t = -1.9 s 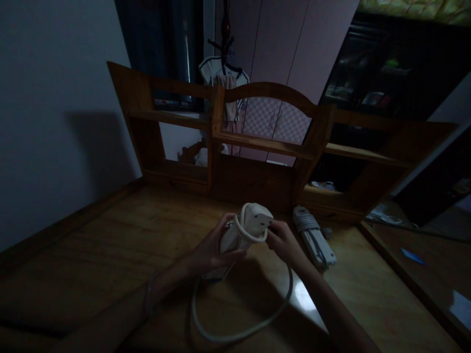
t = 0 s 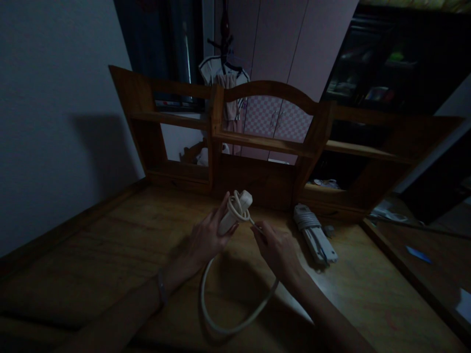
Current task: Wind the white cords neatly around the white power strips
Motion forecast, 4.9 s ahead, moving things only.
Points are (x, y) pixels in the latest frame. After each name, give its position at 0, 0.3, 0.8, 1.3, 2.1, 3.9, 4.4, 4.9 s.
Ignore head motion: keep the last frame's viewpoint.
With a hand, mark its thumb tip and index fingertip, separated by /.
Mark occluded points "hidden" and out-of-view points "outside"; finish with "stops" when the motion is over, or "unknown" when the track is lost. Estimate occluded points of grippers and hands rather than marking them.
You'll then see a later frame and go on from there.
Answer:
white power strip with white cord: (230, 218) (231, 218) (234, 222) (227, 218) (221, 210) (209, 216) (224, 236) (237, 267)
left hand: (236, 224)/(228, 196) (234, 225)/(228, 197) (242, 234)/(234, 202) (233, 227)/(225, 199) (228, 221)/(215, 192) unknown
right hand: (256, 231)/(256, 233) (251, 236)/(246, 231) (250, 238)/(243, 234) (240, 250)/(233, 230) (231, 253)/(245, 237) (144, 277)/(154, 272) (179, 117)/(176, 141) (244, 158)/(241, 167)

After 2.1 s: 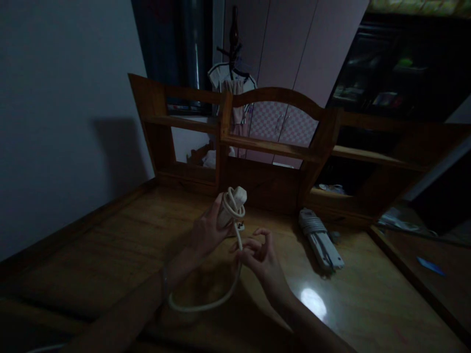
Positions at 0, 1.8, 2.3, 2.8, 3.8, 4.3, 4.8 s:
white power strip with white cord: (229, 212) (219, 217) (234, 236) (245, 268) (234, 232) (226, 227) (246, 265)
right hand: (238, 254)/(252, 239) (159, 271)/(167, 268) (202, 125)/(198, 147) (254, 162)/(250, 170) (266, 212)/(269, 217) (266, 227)/(275, 221) (266, 233)/(269, 208)

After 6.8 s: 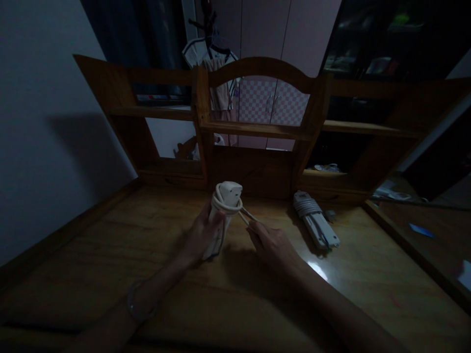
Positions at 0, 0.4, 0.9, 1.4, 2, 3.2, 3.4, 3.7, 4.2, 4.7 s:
white power strip with white cord: (222, 218) (228, 211) (233, 214) (232, 216) (228, 220) (235, 219) (234, 218) (231, 215) (231, 215) (227, 212)
left hand: (225, 210)/(225, 201) (234, 223)/(226, 205) (240, 232)/(225, 201) unknown
right hand: (252, 233)/(249, 232) (248, 239)/(242, 231) (246, 242)/(240, 230) (248, 249)/(243, 240) (248, 246)/(245, 247) (249, 246)/(246, 247) unknown

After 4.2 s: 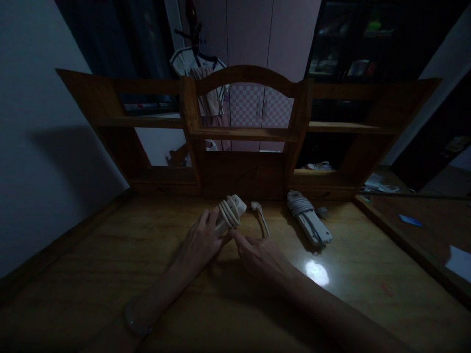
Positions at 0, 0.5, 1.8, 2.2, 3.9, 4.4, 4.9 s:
white power strip with white cord: (224, 220) (220, 217) (216, 232) (222, 248) (216, 238) (215, 241) (213, 233)
left hand: (231, 230)/(222, 211) (229, 227)/(217, 208) (217, 211)/(227, 222) (228, 234)/(232, 231) (225, 220)/(227, 227) (224, 219)/(229, 233) unknown
right hand: (244, 249)/(230, 233) (243, 245)/(229, 227) (243, 251)/(235, 244) (258, 255)/(249, 243) (259, 240)/(255, 240) (263, 241)/(252, 235) (264, 238)/(251, 232)

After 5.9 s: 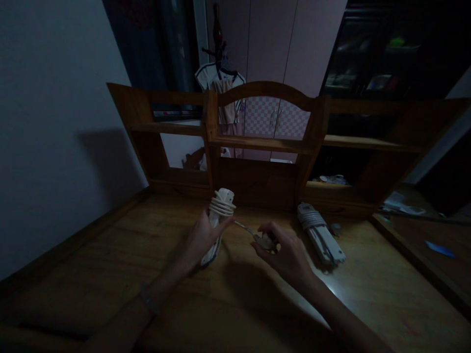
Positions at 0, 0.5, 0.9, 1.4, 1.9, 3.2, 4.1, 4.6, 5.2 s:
white power strip with white cord: (217, 225) (232, 233) (236, 245) (253, 271) (256, 282) (229, 242) (233, 258) stops
left hand: (230, 218)/(219, 208) (244, 241)/(233, 212) (242, 247)/(243, 231) (256, 271)/(257, 259) (255, 282)/(253, 276) (229, 221)/(242, 231) (233, 225)/(254, 254) unknown
right hand: (258, 246)/(260, 235) (246, 267)/(250, 249) (244, 270)/(248, 251) (255, 256)/(261, 252) (257, 263)/(259, 259) (261, 231)/(255, 222) (253, 243)/(252, 226) (253, 244)/(265, 214) (255, 245)/(260, 220)

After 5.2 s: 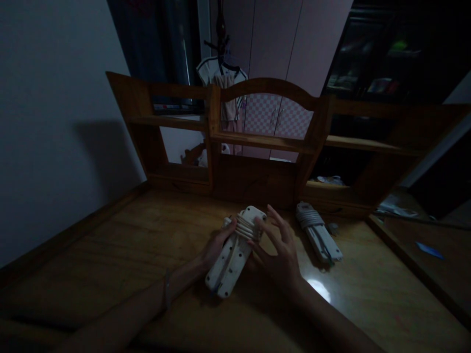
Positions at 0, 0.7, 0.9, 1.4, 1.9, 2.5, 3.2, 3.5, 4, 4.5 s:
white power strip with white cord: (235, 252) (239, 259) (240, 263) (245, 268) (245, 250) (249, 252) stops
left hand: (234, 222)/(251, 239) (239, 223)/(255, 243) (239, 226)/(242, 243) (241, 228)/(247, 239) (236, 227)/(246, 230) (239, 229)/(245, 232) (236, 224)/(249, 232) (233, 219)/(247, 227) stops
right hand: (256, 242)/(262, 218) (253, 237)/(258, 223) (253, 236)/(255, 226) (256, 236)/(256, 229) (254, 236)/(262, 209) (263, 233)/(260, 217) (266, 231)/(277, 203) (265, 231)/(269, 206) (263, 236)/(254, 221) unknown

